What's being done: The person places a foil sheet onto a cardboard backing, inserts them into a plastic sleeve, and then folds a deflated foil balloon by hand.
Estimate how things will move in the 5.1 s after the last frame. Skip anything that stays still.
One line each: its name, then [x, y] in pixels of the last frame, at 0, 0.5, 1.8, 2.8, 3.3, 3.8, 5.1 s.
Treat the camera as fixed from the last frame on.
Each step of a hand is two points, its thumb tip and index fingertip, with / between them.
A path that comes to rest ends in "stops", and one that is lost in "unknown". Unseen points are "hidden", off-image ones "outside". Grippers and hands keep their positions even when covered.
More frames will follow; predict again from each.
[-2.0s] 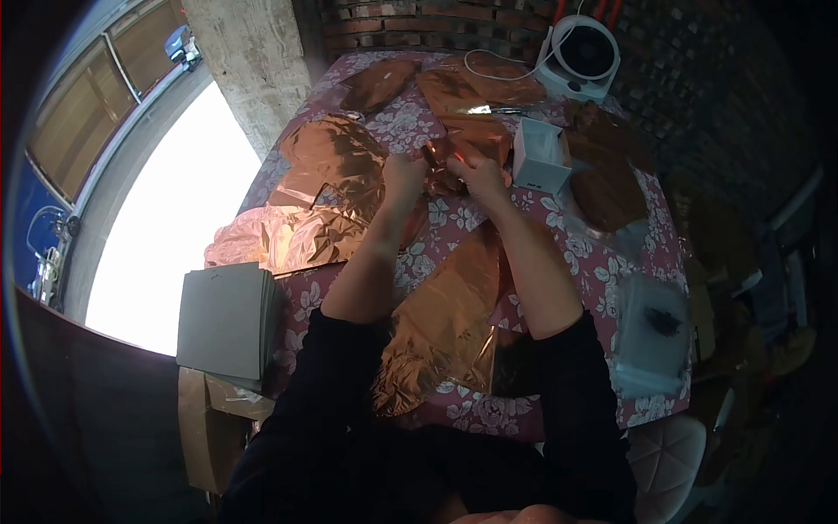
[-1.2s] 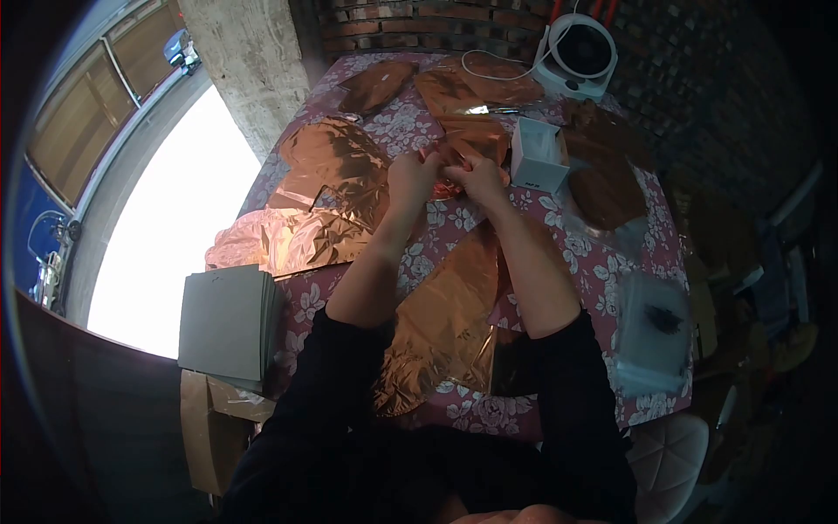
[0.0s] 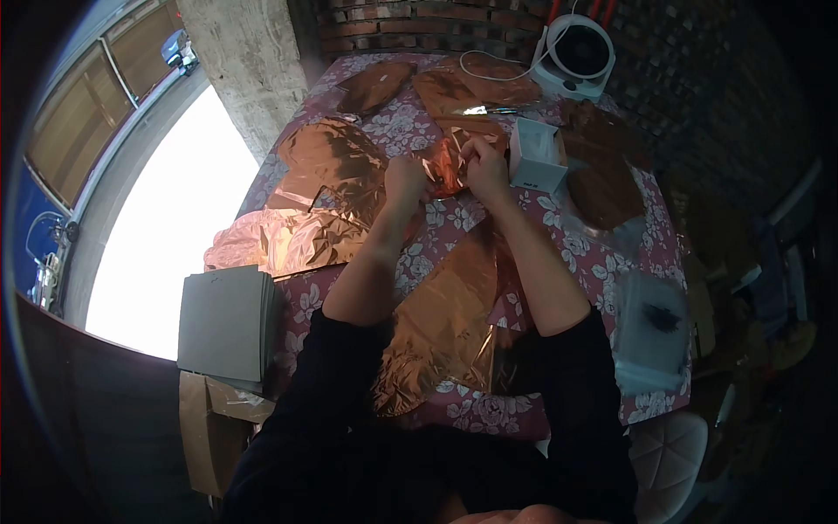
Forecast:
copper foil balloon: [449, 161] [446, 163] [475, 211] [488, 269] [489, 299] stops
left hand: [418, 162]/[427, 173] [419, 162]/[426, 172] [420, 145]/[427, 127] [450, 413]/[479, 403] [352, 396]/[380, 363] [459, 454]/[477, 397] [449, 442]/[483, 427]
right hand: [465, 156]/[460, 149] [451, 161]/[454, 156] [520, 303]/[521, 294] [490, 445]/[493, 440] [554, 405]/[568, 377] [558, 397]/[575, 360] [560, 401]/[577, 366]

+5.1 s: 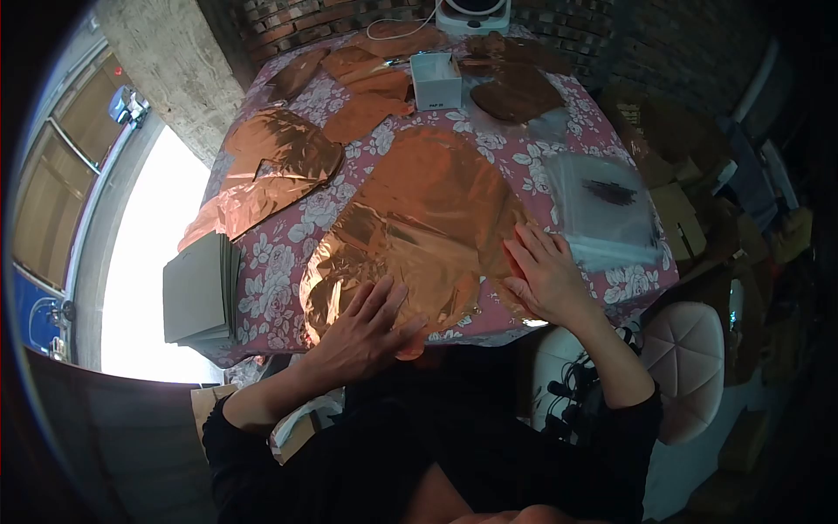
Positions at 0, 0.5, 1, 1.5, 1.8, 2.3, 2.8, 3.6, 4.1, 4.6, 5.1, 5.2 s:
long copper foil balloon: [516, 97] [516, 97] [516, 97] [516, 97] [516, 97] [516, 97] [516, 97] [511, 92] [506, 92] [513, 75] [502, 76] [495, 122]
right hand: [507, 282]/[513, 241] [505, 276]/[509, 237] [498, 279]/[503, 240] [499, 279]/[503, 239] [499, 279]/[503, 240] [515, 245]/[518, 217] [528, 121]/[529, 120] [502, 101]/[505, 100] [519, 80]/[530, 88] [538, 33]/[538, 41] [516, 89]/[521, 90] [508, 134]/[515, 131]

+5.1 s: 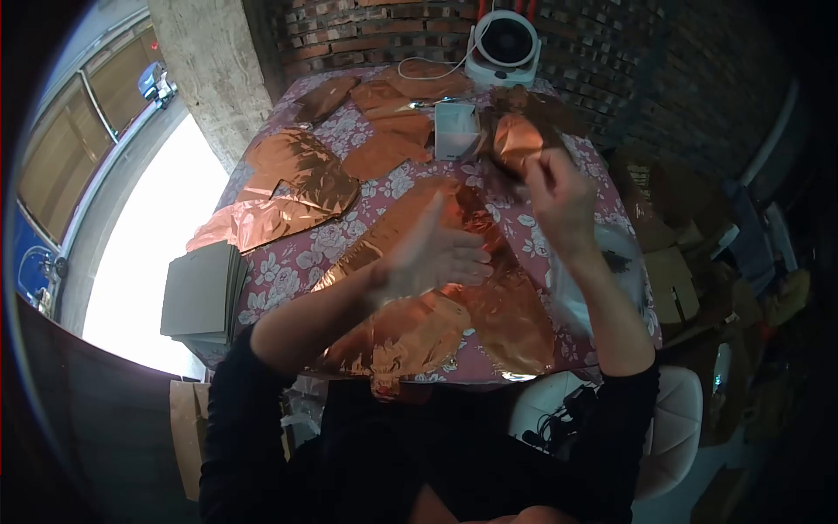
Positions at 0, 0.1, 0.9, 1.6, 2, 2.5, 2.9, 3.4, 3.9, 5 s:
long copper foil balloon: [519, 147] [507, 194] [405, 199] [312, 242] [320, 266] [353, 280] [395, 345] [407, 294] [407, 268] [420, 287]
left hand: [436, 191]/[489, 244] [444, 179]/[498, 229] [365, 152]/[389, 120] [252, 229]/[292, 158] [247, 232]/[280, 174] [247, 243]/[271, 260] [282, 336]/[337, 354] [324, 348]/[327, 350] [336, 320]/[335, 326] [349, 324]/[343, 329]
right hand: [529, 164]/[533, 165] [514, 209]/[521, 207] [521, 218]/[460, 247] [436, 215]/[372, 237] [390, 249]/[365, 231] [501, 115]/[484, 102] [485, 161]/[478, 166] [476, 172]/[476, 186] [497, 177]/[501, 179] [527, 249]/[516, 251]

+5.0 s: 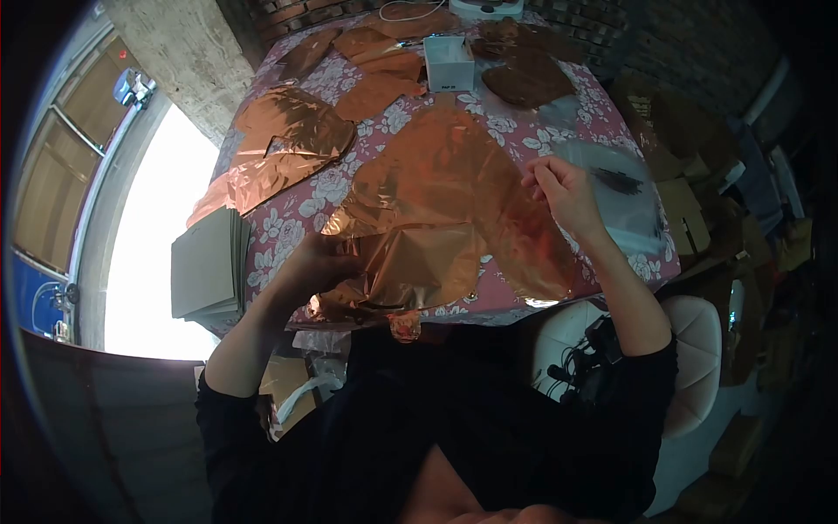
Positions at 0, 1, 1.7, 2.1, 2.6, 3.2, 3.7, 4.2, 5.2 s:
left hand: [360, 264]/[354, 271] [365, 267]/[362, 265] [364, 265]/[360, 266] [331, 269]/[327, 275] [322, 259]/[317, 251] [348, 265]/[331, 262] [344, 245]/[335, 253] [348, 247]/[341, 254] [406, 307]/[398, 253]
right hand: [537, 166]/[526, 170] [505, 176]/[498, 177] [409, 265]/[423, 207] [408, 285]/[414, 215] [410, 296]/[409, 219] [408, 296]/[407, 220] [409, 294]/[408, 221] [408, 293]/[408, 220] [417, 268]/[410, 219]

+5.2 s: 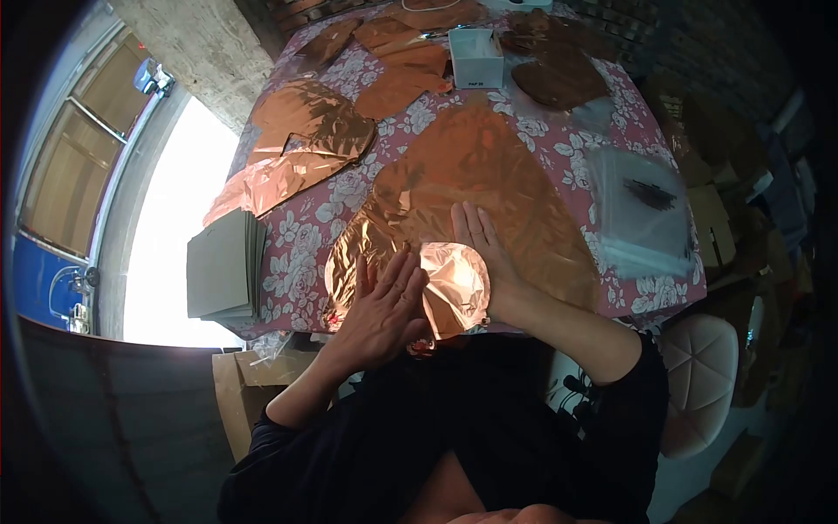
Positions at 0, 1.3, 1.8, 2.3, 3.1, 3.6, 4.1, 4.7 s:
large V-shaped copper foil balloon: [515, 212] [515, 212] [515, 212] [515, 212] [515, 212] [515, 212] [515, 212] [495, 201]
left hand: [423, 324]/[418, 268] [434, 311]/[409, 254] [451, 308]/[422, 253] [460, 307]/[429, 251] [471, 315]/[436, 255] [470, 315]/[433, 258] [468, 314]/[432, 255] [358, 225]/[342, 222]
right hand: [437, 281]/[431, 230] [437, 287]/[433, 224] [447, 270]/[434, 227] [445, 278]/[433, 225] [477, 252]/[488, 201] [446, 264]/[457, 210] [452, 266]/[457, 216] [454, 269]/[457, 217]

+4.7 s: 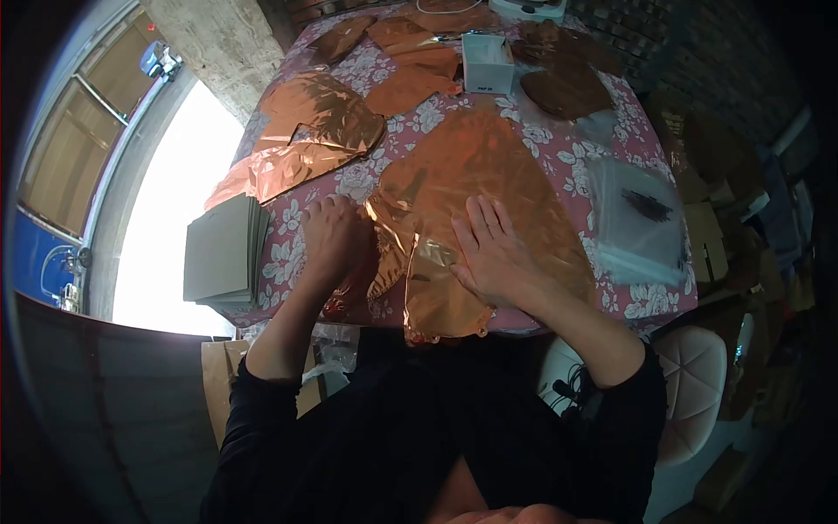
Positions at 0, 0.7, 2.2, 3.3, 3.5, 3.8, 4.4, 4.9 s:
left hand: [363, 217]/[347, 213] [369, 214]/[357, 222] [417, 152]/[420, 139] [452, 230]/[454, 164] [450, 235]/[454, 163] [446, 239]/[457, 164] [446, 244]/[455, 163] unknown
right hand: [455, 266]/[461, 215] [455, 266]/[461, 215] [473, 269]/[466, 212] [483, 275]/[479, 214] [485, 289]/[472, 229] [417, 326]/[403, 274] [463, 383]/[449, 365] [577, 315]/[560, 344]

